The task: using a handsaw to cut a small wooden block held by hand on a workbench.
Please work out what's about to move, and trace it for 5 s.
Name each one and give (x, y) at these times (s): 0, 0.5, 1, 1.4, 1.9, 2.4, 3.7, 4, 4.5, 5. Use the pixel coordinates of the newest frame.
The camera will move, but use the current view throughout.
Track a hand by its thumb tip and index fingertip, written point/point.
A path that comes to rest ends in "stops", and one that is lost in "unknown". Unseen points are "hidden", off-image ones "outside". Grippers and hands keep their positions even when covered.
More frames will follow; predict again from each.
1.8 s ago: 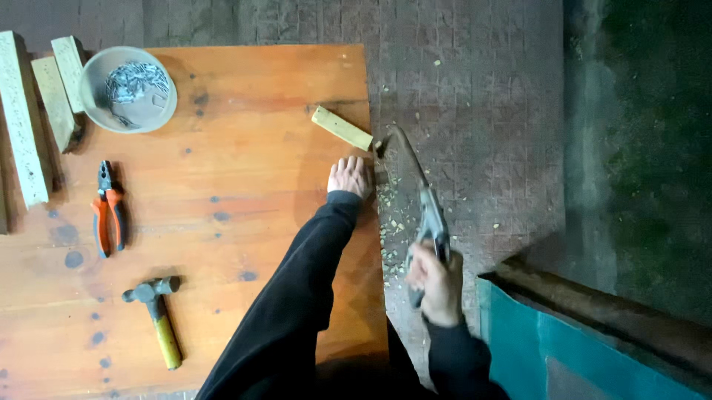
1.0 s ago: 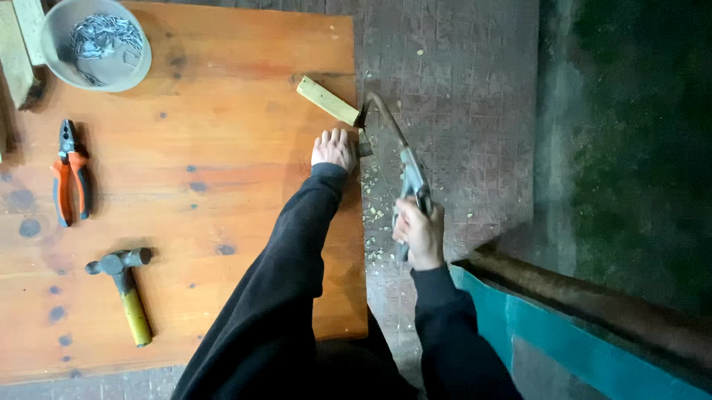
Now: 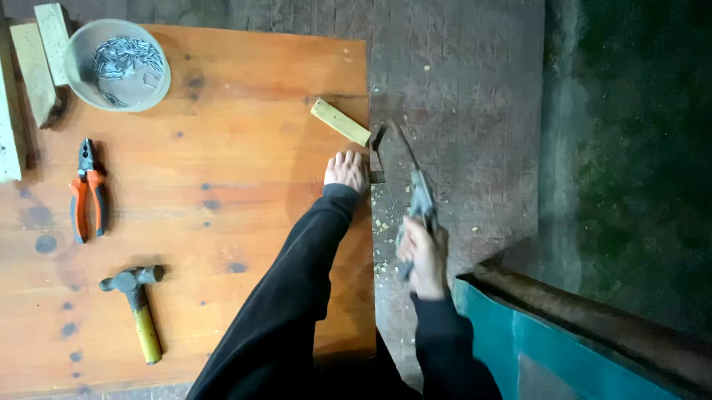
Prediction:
hacksaw with grey handle: (416, 182) (398, 145) (414, 190) (393, 147) (420, 207) (395, 163) (416, 174) (398, 145) (410, 214) (392, 143)
right hand: (404, 216)/(411, 240) (389, 164)/(396, 183) (401, 231)/(406, 254) (385, 187)/(388, 200) (408, 251)/(411, 282) (384, 198)/(388, 216) (407, 207)/(411, 227) (389, 166)/(392, 184) (396, 263)/(395, 280) (380, 167)/(386, 184)

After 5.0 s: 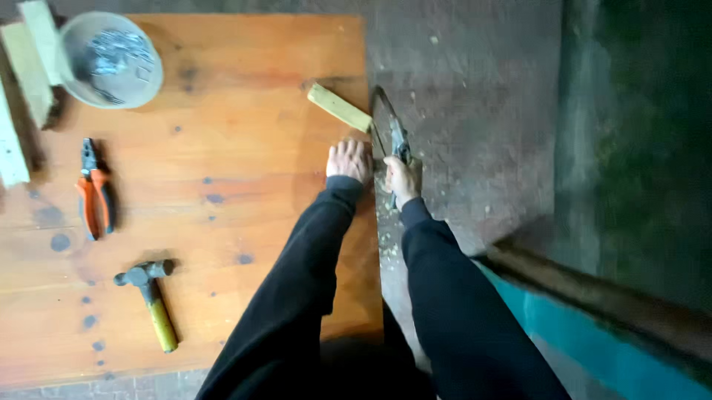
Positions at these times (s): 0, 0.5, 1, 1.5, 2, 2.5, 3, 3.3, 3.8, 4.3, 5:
hacksaw with grey handle: (394, 131) (406, 175) (403, 148) (404, 157) (400, 143) (407, 163) (425, 158) (392, 128) (414, 182) (394, 133) (415, 156)
right hand: (382, 156)/(388, 174) (388, 223)/(392, 234) (396, 183)/(399, 198) (389, 198)/(392, 211) (393, 173)/(397, 195) (394, 207)/(396, 230) (416, 185)/(433, 212) (383, 148)/(388, 164) (405, 223)/(411, 249) (382, 149)/(389, 165) (411, 174)/(431, 203)

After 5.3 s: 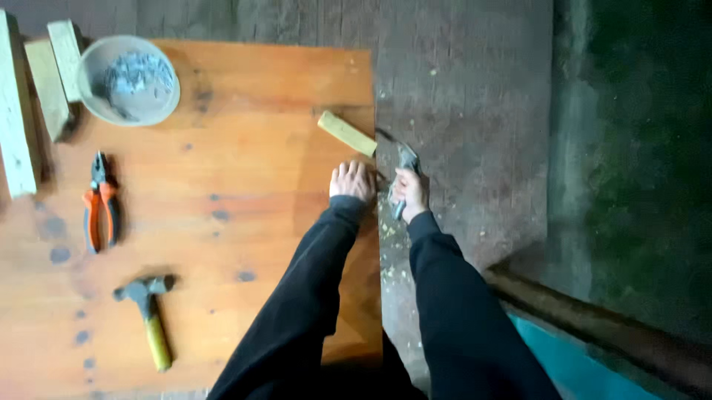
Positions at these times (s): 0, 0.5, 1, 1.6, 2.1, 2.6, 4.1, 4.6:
hacksaw with grey handle: (403, 156) (417, 199) (396, 158) (420, 211) (397, 153) (421, 208) (433, 215) (401, 162)
right hand: (395, 166)/(402, 185) (412, 236)/(411, 259) (391, 190)/(392, 199) (411, 255)/(417, 277) (390, 176)/(393, 189) (407, 248)/(414, 276) (421, 257)/(429, 282) (391, 189)/(394, 203)

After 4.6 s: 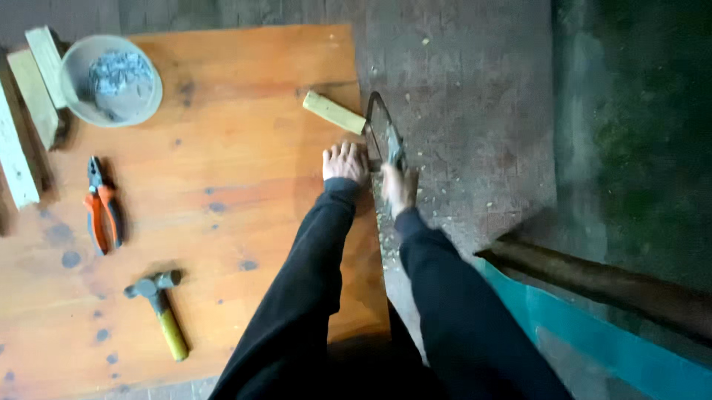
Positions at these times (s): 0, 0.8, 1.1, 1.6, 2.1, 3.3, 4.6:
hacksaw with grey handle: (389, 137) (389, 133) (404, 150) (399, 147) (407, 186) (389, 129) (393, 127)
left hand: (364, 157)/(354, 154) (366, 161)/(357, 151) (364, 155)/(355, 152) (367, 159)/(359, 152) (364, 155)/(354, 151) (373, 171)/(363, 156) (371, 173)/(362, 151)
right hand: (382, 165)/(386, 179) (378, 157)/(381, 176) (397, 183)/(402, 202) (391, 180)/(395, 190) (395, 232)/(400, 253) (379, 148)/(388, 160) (388, 161)/(396, 175)

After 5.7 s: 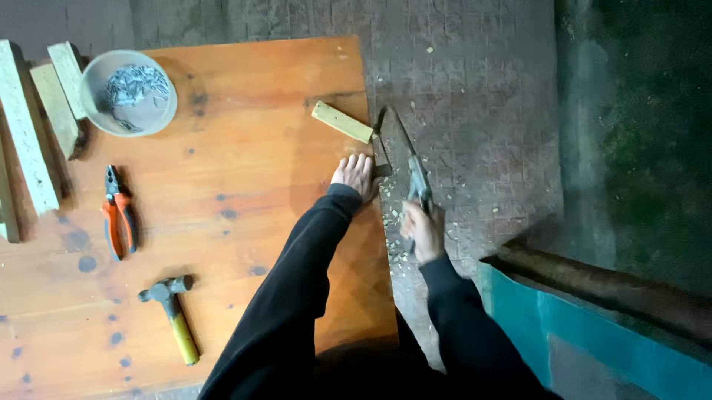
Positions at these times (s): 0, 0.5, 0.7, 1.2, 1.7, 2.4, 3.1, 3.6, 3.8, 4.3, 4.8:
hacksaw with grey handle: (412, 167) (415, 162) (406, 150) (420, 179) (420, 199) (401, 157) (430, 203) (398, 158) (405, 163) (418, 180) (419, 192)
small dark wooden block: (378, 171) (380, 172) (381, 176) (379, 173) (379, 180) (381, 181) (378, 179) (375, 186) (379, 177) stops
right hand: (405, 202)/(415, 221) (411, 187)/(428, 209) (398, 175)/(410, 192) (412, 215)/(421, 238) (414, 237)/(425, 260) (393, 194)/(397, 211) (422, 242)/(431, 267) (389, 177)/(394, 191) (396, 200)/(401, 216) (412, 214)/(420, 237) (409, 233)/(414, 254)

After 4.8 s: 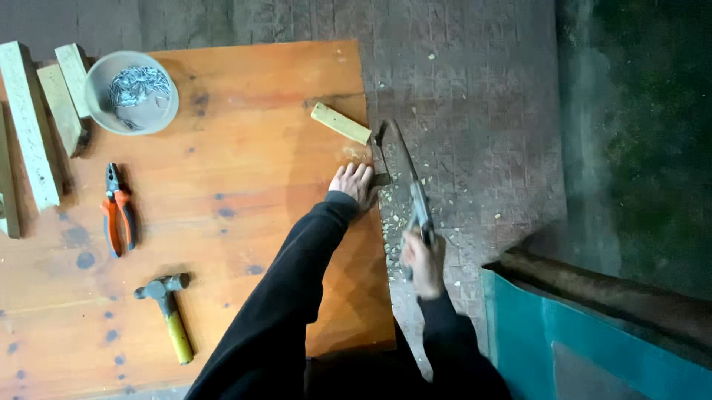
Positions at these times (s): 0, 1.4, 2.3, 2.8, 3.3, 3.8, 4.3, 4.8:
hacksaw with grey handle: (414, 190) (407, 160) (402, 150) (395, 143) (427, 161) (416, 190) (418, 184) (392, 146)
right hand: (404, 232)/(409, 252) (399, 186)/(404, 203) (394, 181)/(398, 198) (393, 175)/(396, 190) (423, 198)/(432, 221) (413, 234)/(425, 257) (414, 223)/(427, 246) (385, 176)/(389, 188)

